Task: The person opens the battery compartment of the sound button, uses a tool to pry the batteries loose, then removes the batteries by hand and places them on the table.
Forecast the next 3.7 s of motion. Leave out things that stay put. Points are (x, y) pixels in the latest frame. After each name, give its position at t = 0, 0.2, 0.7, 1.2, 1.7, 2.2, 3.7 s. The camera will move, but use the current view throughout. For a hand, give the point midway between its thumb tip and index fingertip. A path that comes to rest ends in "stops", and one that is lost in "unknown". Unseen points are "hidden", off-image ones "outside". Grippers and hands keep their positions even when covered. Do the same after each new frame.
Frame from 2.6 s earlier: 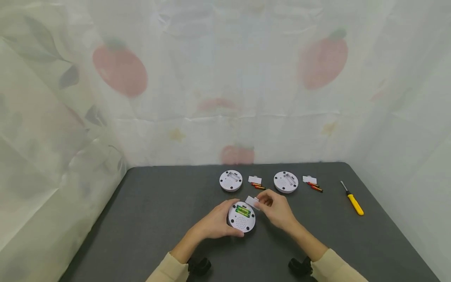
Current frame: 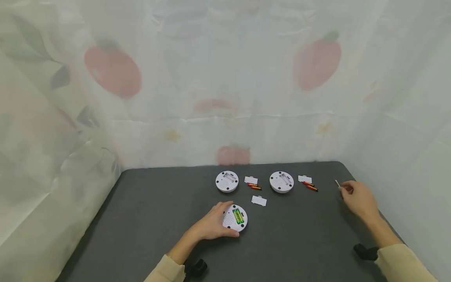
yellow-handled screwdriver: (339, 186) (339, 186) (347, 197) (344, 193) (335, 185) (320, 182) (280, 202)
right hand: (338, 189) (343, 190) (343, 197) (341, 194) (330, 187) (316, 183) (273, 203)

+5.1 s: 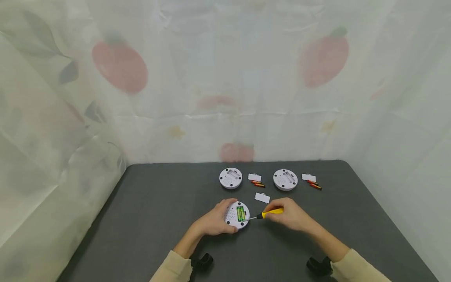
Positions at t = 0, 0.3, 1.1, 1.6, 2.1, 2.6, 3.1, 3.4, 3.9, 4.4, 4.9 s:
yellow-handled screwdriver: (267, 214) (267, 213) (267, 213) (268, 210) (264, 202) (261, 201) (260, 202) (260, 203) (270, 200) (295, 198) (321, 191)
right hand: (261, 216) (260, 216) (261, 218) (262, 215) (258, 206) (255, 206) (255, 203) (256, 203) (267, 201) (291, 201) (318, 195)

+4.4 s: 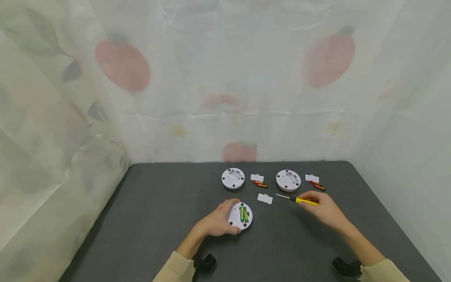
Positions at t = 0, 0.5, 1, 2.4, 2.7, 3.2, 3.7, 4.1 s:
yellow-handled screwdriver: (300, 201) (326, 193) (347, 191) (355, 203) stops
right hand: (294, 203) (321, 196) (344, 194) (347, 190) (336, 184) (313, 182) (291, 190) (273, 199)

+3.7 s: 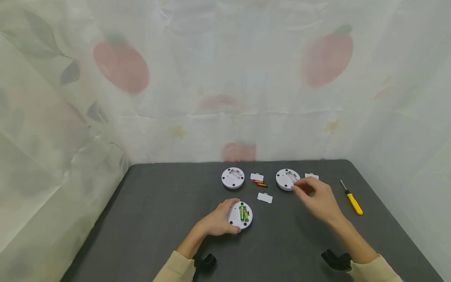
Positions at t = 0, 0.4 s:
right hand: (291, 189) (273, 199)

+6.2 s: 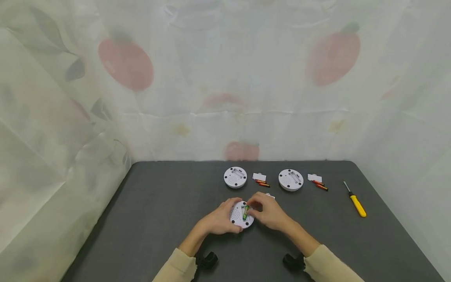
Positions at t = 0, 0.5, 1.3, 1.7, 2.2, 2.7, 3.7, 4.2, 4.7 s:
round white sound button: (242, 215) (242, 215) (242, 215) (243, 215) (242, 215) (242, 215) (222, 208) (209, 201) (198, 193)
green battery: (246, 213) (252, 214) (274, 208) stops
left hand: (237, 215) (237, 215) (236, 216) (237, 216) (237, 216) (237, 215) (214, 210) (200, 203) (187, 196)
right hand: (242, 211) (252, 215) (274, 210) (277, 212) (275, 211) (252, 217) (226, 210) (212, 203) (200, 195)

